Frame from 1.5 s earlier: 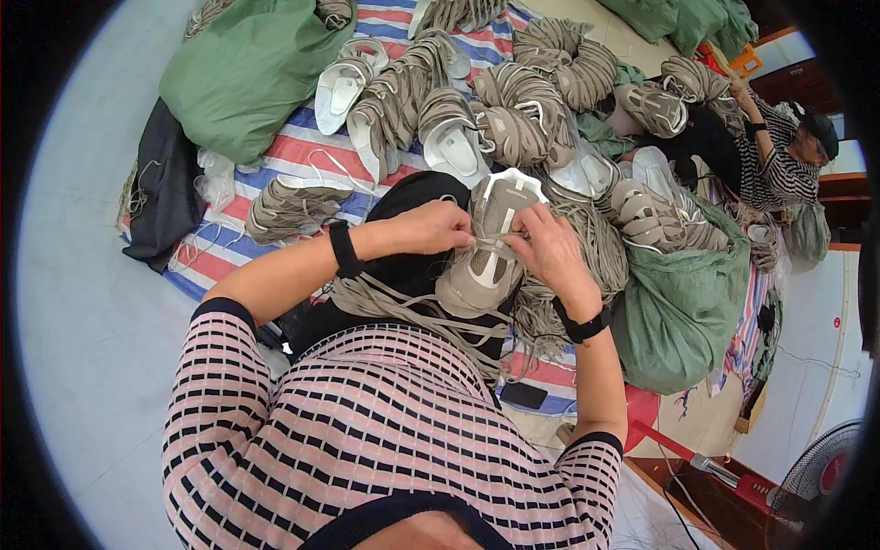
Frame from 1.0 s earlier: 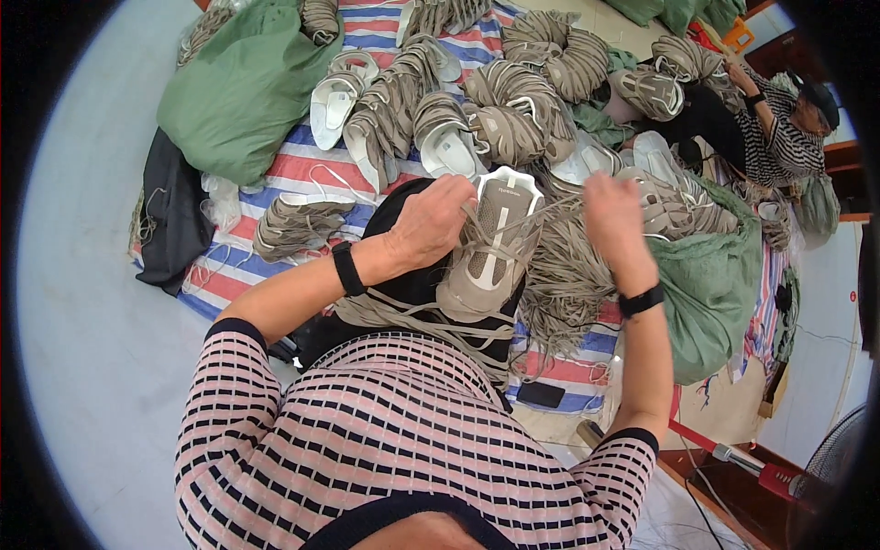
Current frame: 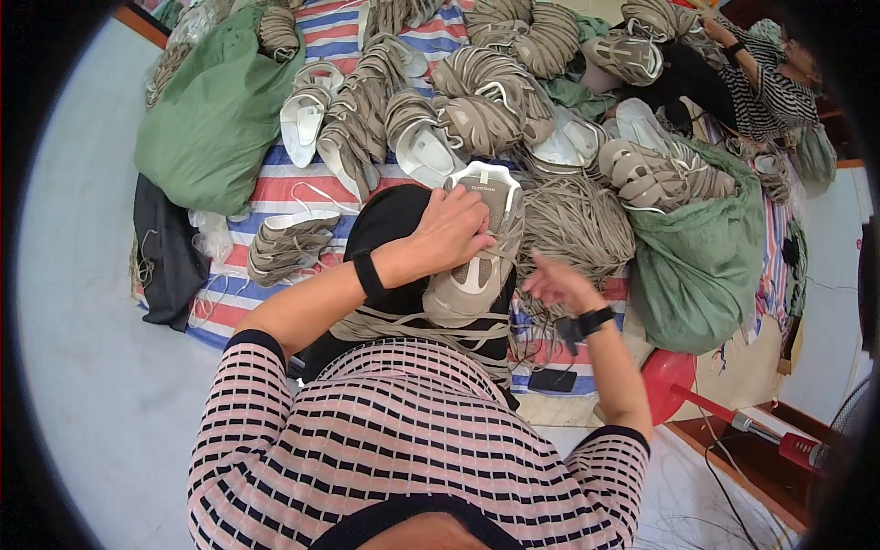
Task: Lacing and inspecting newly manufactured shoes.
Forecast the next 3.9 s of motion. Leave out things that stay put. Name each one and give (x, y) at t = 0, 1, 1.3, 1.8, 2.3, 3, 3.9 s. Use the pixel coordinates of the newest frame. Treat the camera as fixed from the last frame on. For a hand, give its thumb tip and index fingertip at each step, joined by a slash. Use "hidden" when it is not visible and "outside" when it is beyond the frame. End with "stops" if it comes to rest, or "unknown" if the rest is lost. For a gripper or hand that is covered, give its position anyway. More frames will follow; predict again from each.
flat taupe shoelace: (500, 252) (472, 241) (464, 239) (492, 249) (496, 262) (489, 246) (479, 256)
left hand: (487, 242)/(478, 229) (257, 209)/(242, 223) (401, 181)/(395, 181) (511, 244)/(504, 254) (499, 251)/(485, 261) (491, 217)/(485, 211) (468, 251)/(470, 241)
right hand: (535, 253)/(530, 286) (670, 422)/(683, 415) (653, 357)/(661, 344) (513, 249)/(503, 256) (503, 277)/(498, 285) (508, 249)/(499, 249) (488, 265)/(482, 271)

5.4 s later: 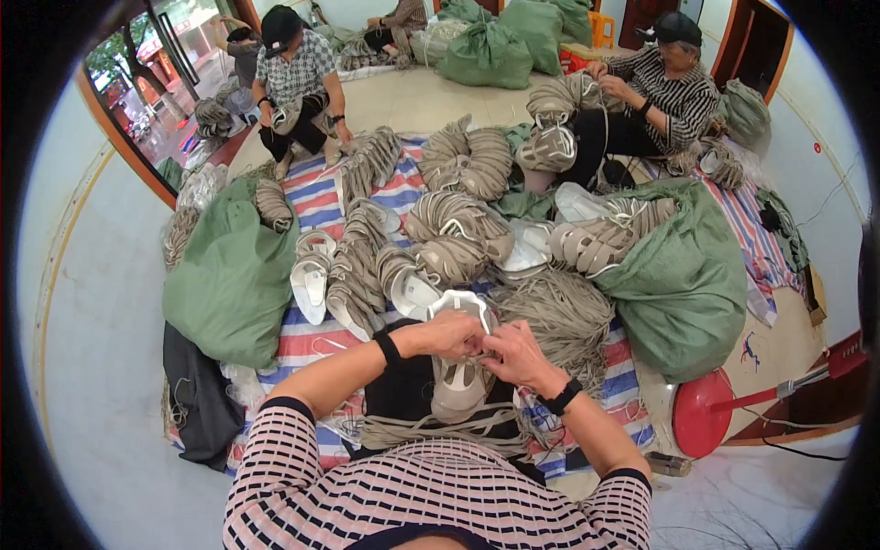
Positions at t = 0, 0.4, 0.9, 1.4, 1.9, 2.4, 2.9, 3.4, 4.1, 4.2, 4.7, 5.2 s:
flat taupe shoelace: (477, 356) (451, 342) (449, 343) (473, 347) (487, 342) (473, 336) (472, 342) (481, 341) (456, 346) (455, 345) (446, 343) (437, 339)
left hand: (470, 351)/(472, 345) (275, 207)/(272, 205) (256, 271)/(251, 259) (451, 334)/(453, 327) (483, 342)/(483, 330) (462, 331)/(467, 323) (465, 337)/(471, 328) (459, 339)/(457, 330) (406, 286)/(393, 293) (408, 270)/(396, 292) (306, 217)/(324, 218) (171, 289)/(180, 276)
right hand: (486, 360)/(488, 349) (492, 348)/(493, 338) (501, 350)/(488, 340) (503, 350)/(499, 352) (503, 330)/(492, 330) (490, 332)/(484, 320) (484, 345)/(480, 342) (511, 333)/(513, 328) (493, 340)/(489, 327) (489, 339)/(486, 331) (472, 335)/(472, 333) (480, 287)/(474, 296)

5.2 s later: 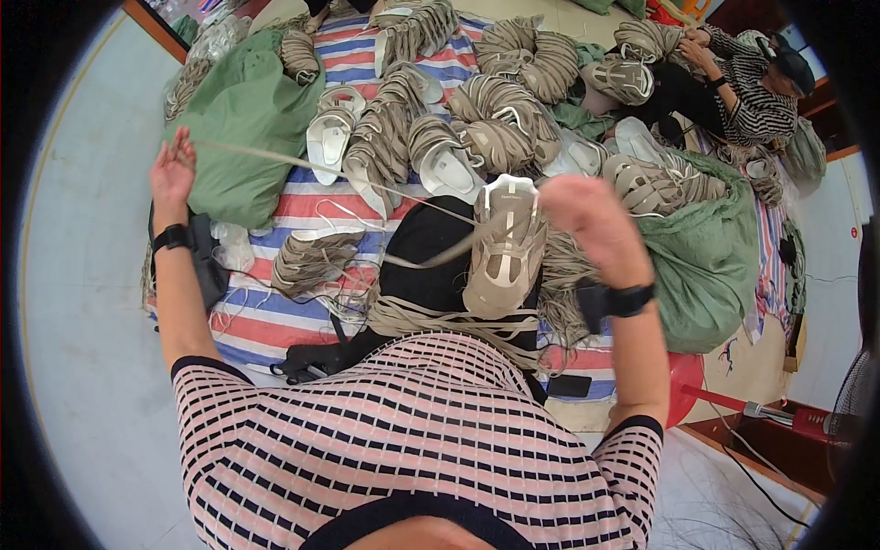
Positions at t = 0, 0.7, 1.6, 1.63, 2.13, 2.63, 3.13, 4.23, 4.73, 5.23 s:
flat taupe shoelace: (481, 232) (496, 244) (491, 245) (492, 245) (496, 246) (519, 231) (524, 238) (518, 244) (526, 240) (509, 243)
left hand: (167, 142)/(181, 127) (208, 191)/(213, 182) (486, 242)/(479, 245) (488, 243)/(481, 249) (474, 254)/(475, 242) (471, 202)/(472, 194) (480, 242)/(481, 231) (504, 232)/(499, 221) (506, 218)/(502, 213) (305, 136)/(309, 123)
right hand: (560, 192)/(548, 200) (673, 246)/(670, 245) (499, 240)/(494, 231) (499, 240)/(494, 231) (504, 236)/(504, 234) (694, 223)/(683, 199) (737, 248)/(733, 234) (557, 240)/(554, 267) (638, 233)/(632, 233) (768, 351)/(766, 350)

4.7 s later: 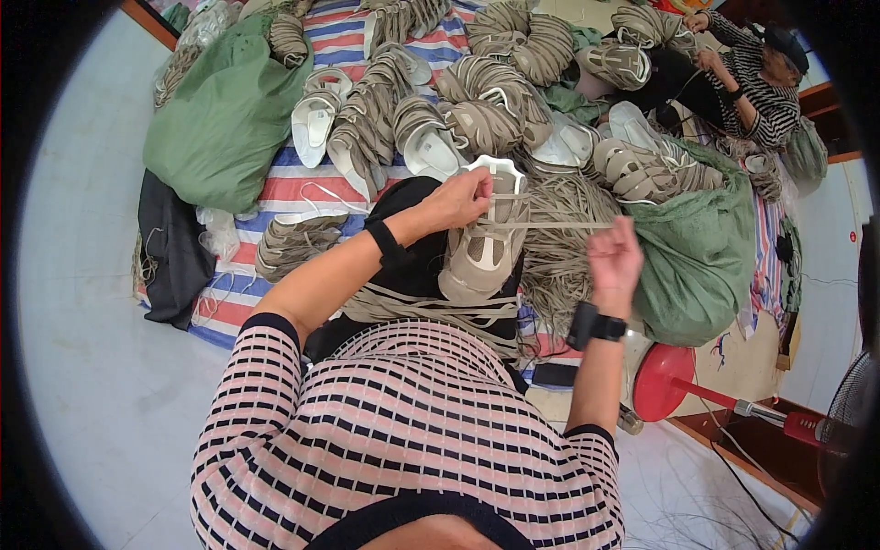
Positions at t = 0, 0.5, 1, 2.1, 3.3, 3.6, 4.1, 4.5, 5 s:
flat taupe shoelace: (509, 224) (487, 227) (489, 227) (503, 230) (448, 211) (454, 212) (463, 212) (459, 212) (443, 205)
left hand: (488, 201)/(484, 196) (284, 120)/(289, 107) (272, 179)/(275, 179) (489, 225)/(498, 219) (128, 97)/(124, 106) (164, 107)/(164, 112) (222, 78)/(221, 88) (131, 117)/(126, 127) (176, 152)/(179, 152)
right hand: (627, 220)/(621, 220) (761, 350)/(759, 348) (698, 405)/(713, 397) (510, 240)/(506, 247) (521, 220)/(521, 209) (519, 223)/(521, 211) (498, 229)/(505, 229) (501, 216)/(506, 222) (461, 225)/(452, 213)

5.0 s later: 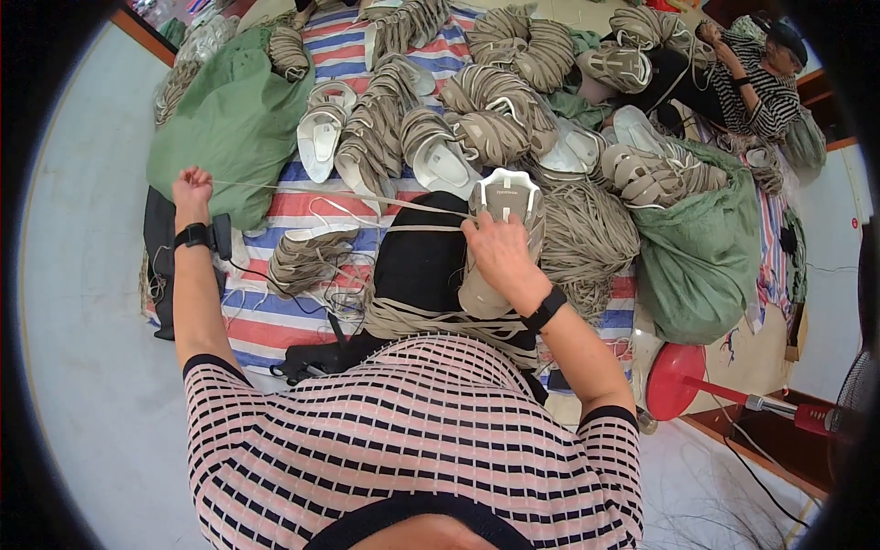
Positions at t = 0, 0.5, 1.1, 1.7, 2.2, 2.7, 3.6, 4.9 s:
flat taupe shoelace: (457, 217) (501, 226) (518, 235) (491, 229) (481, 231) (503, 228) (540, 237) (522, 233)
left hand: (182, 170)/(186, 170) (219, 227)/(218, 217) (474, 215)/(471, 212) (473, 226)/(471, 221) (473, 228)/(463, 231) (465, 228)/(465, 219) (515, 231)/(521, 222) (509, 219)/(507, 213)
right hand: (477, 238)/(468, 227) (713, 248)/(710, 241) (718, 350)/(713, 349) (511, 209)/(504, 203) (496, 232)/(494, 225) (532, 208)/(531, 213) (738, 263)/(732, 253) (538, 234)/(536, 244)

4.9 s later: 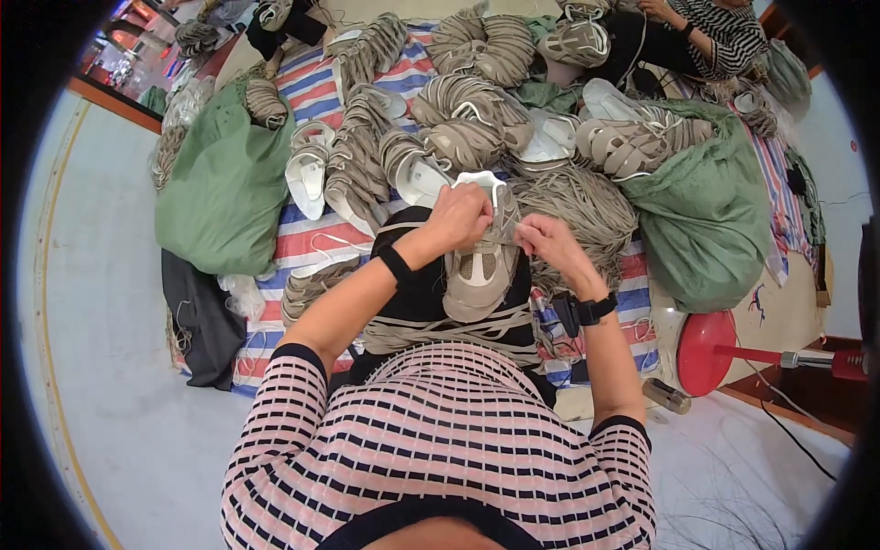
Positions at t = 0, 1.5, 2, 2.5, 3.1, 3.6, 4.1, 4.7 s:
flat taupe shoelace: (502, 231) (460, 224) (456, 223) (455, 221) (467, 224) (463, 223) (445, 221) (439, 219)
left hand: (487, 220)/(484, 214) (166, 175)/(163, 178) (195, 187)/(197, 191) (218, 171)/(222, 176) (176, 184)/(177, 188) (194, 187)/(198, 181) (199, 199)/(203, 193) (205, 236)/(206, 235)
right hand: (517, 229)/(519, 239) (505, 221)/(503, 215) (504, 232)/(503, 225) (501, 242)/(501, 233) (513, 239)/(516, 235) (502, 225)/(503, 217) (463, 236)/(459, 222) (456, 222)/(457, 215)

